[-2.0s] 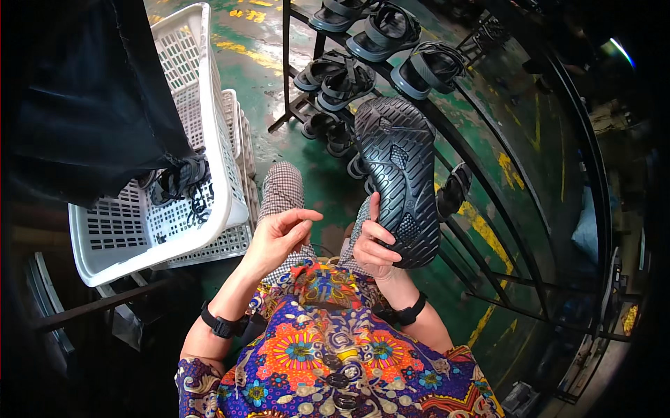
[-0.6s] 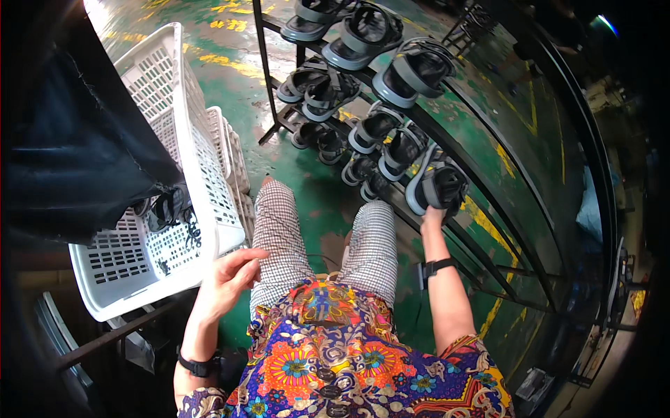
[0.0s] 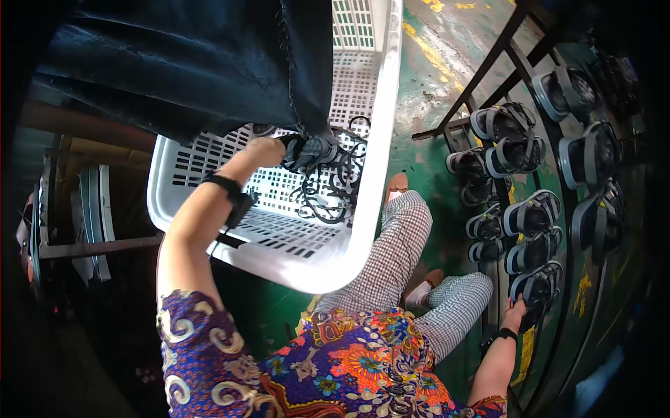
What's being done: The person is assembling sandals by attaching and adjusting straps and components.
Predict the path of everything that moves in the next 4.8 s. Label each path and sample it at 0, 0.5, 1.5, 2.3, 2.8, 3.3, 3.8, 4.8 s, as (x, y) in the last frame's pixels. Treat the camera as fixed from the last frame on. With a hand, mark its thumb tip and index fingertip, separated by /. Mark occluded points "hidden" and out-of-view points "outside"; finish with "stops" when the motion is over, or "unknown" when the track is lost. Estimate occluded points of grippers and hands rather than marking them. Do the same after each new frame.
black and grey sandal: (537, 298) (531, 310) stops
black and grey sandal: (307, 152) (309, 151) (459, 301) (464, 328) (448, 318) (475, 310) (503, 323) (501, 352)
left hand: (286, 158)/(286, 153) (297, 158)/(300, 152) (408, 312)/(424, 306) (411, 359)/(426, 348) (447, 350)/(458, 344) (404, 298)/(414, 295) (403, 317)/(408, 312) (374, 310)/(382, 304)
right hand: (520, 296)/(521, 299) (515, 301)/(520, 295) (442, 343)/(458, 301) (448, 345)/(475, 313) (436, 343)/(467, 311) (461, 340)/(461, 318) (483, 338)/(475, 318) (484, 362)/(485, 350)

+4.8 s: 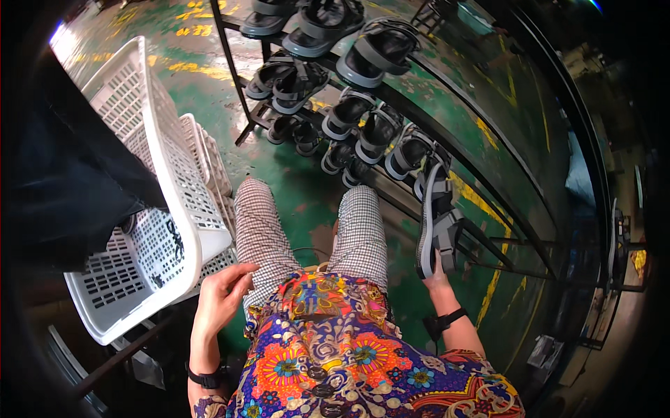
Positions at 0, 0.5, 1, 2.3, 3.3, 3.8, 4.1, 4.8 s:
black and grey sandal: (438, 222) (463, 209) (472, 209) stops
black and grey sandal: hidden hidden hidden (159, 182) (293, 231) (351, 214) (344, 223) (381, 220)
left hand: (249, 279)/(254, 270) (241, 293)/(244, 282) (131, 237)/(136, 232) (139, 179)/(145, 181) (250, 255)/(275, 252) (239, 261)/(238, 273) (267, 258)/(265, 269) (290, 258)/(289, 264)
right hand: (437, 243)/(427, 235) (473, 216)/(469, 217) (477, 240)/(476, 240) (390, 199)/(390, 193) (332, 259)/(325, 229) (369, 248)/(372, 218) (369, 250)/(379, 217) (379, 251)/(349, 244)

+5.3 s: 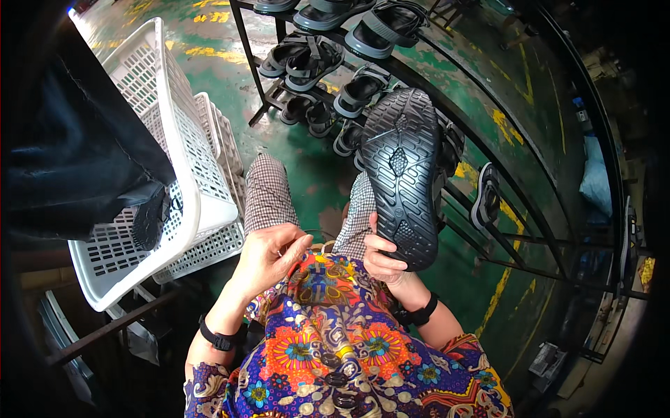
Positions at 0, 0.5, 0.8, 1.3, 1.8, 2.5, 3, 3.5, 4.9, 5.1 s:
black and grey sandal: (402, 178) (468, 148) (506, 98) (437, 54) stops
black and grey sandal: (151, 217) (151, 217) (151, 217) (151, 217) (160, 217) (136, 181) (260, 178) (331, 164) (335, 186) (356, 183)
left hand: (306, 240)/(300, 243) (286, 238)/(280, 239) (200, 215)/(202, 218) (122, 183)/(126, 183) (154, 222)/(148, 212) (125, 219)/(122, 181) (219, 231)/(224, 211) (301, 210)/(297, 209) (319, 241)/(332, 214) (304, 234)/(317, 214)
right hand: (395, 227)/(372, 215) (446, 199)/(427, 175) (493, 142)/(490, 135) (469, 85)/(469, 92) (490, 116)/(489, 114) (272, 191)/(264, 197) (296, 252)/(282, 214) (335, 243)/(337, 217) (364, 237)/(351, 210) (384, 229)/(350, 211)

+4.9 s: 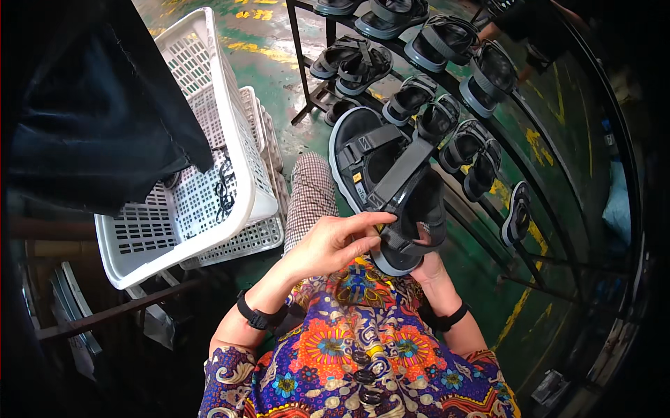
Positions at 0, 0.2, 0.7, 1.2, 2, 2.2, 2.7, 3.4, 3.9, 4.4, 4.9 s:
black and grey sandal: (387, 190) (406, 189) (522, 178) (524, 186) (536, 135) (552, 138) (542, 129) (555, 152) (563, 170) (539, 139) (536, 141)
black and grey sandal: hidden hidden hidden hidden hidden hidden hidden hidden (192, 193) (205, 196) (199, 205)
left hand: (374, 240)/(389, 216) (361, 232)/(374, 215) (357, 243)/(366, 238) (364, 251)/(371, 244) (233, 216)/(240, 199) (185, 170)/(192, 157) (182, 116)/(165, 106) (187, 188)/(184, 189) (199, 185)/(193, 187) (208, 197)/(205, 201) (216, 219)/(205, 212)
right hand: (409, 241)/(398, 215) (430, 235)/(399, 216) (479, 238)/(480, 204) (485, 239)/(491, 195) (534, 161)/(533, 162) (547, 179)/(550, 165) (542, 156)/(541, 152) (531, 160)/(531, 156) (570, 195)/(569, 198) (536, 168)/(532, 179) (534, 174)/(531, 181)

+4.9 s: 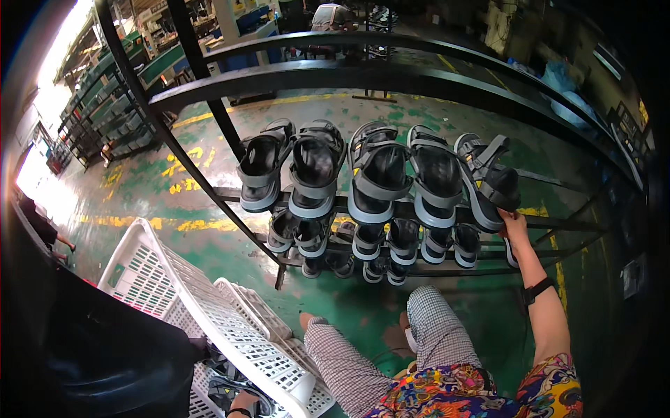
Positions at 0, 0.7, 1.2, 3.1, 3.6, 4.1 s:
black and grey sandal: (486, 182) (506, 158) (504, 160) (475, 180) stops
black and grey sandal: (236, 395) (237, 397) (245, 395) (424, 384) (421, 371) (415, 365)
left hand: (260, 400)/(245, 398) (228, 389)/(222, 390) (233, 392)/(227, 392) (351, 376)/(354, 371) (437, 403)/(435, 400) (402, 416)/(400, 414)
right hand: (500, 208)/(500, 212) (525, 201)/(523, 182) (525, 198)/(520, 179) (470, 366)/(454, 360) (474, 360)/(455, 354) (472, 358)/(454, 346)

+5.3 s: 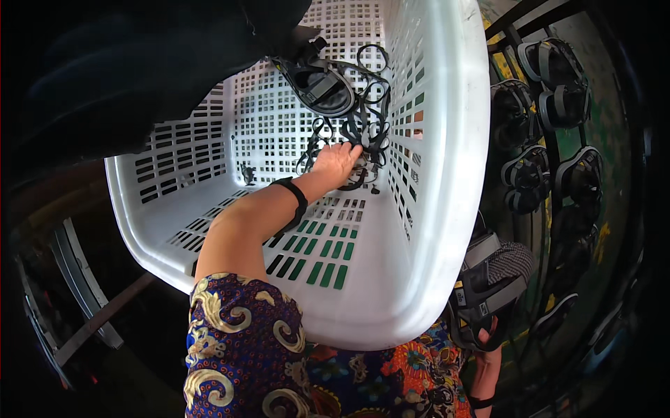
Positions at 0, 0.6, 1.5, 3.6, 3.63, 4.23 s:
black and grey sandal: (484, 287) (475, 276) (481, 309) (461, 333) (461, 332) (471, 323)
small metal scissors: hidden (363, 166) (456, 321) (463, 323) (463, 323) (472, 325)
left hand: (349, 172)/(355, 154) (345, 174)/(348, 167) (422, 334)/(446, 332) (448, 331)/(442, 329) (448, 332)/(442, 329) (443, 335)/(453, 329)
right hand: (478, 334)/(490, 303) (475, 326)/(488, 303) (480, 353)/(498, 326) (453, 369)/(478, 355) (453, 369)/(478, 355) (460, 367)/(478, 344)

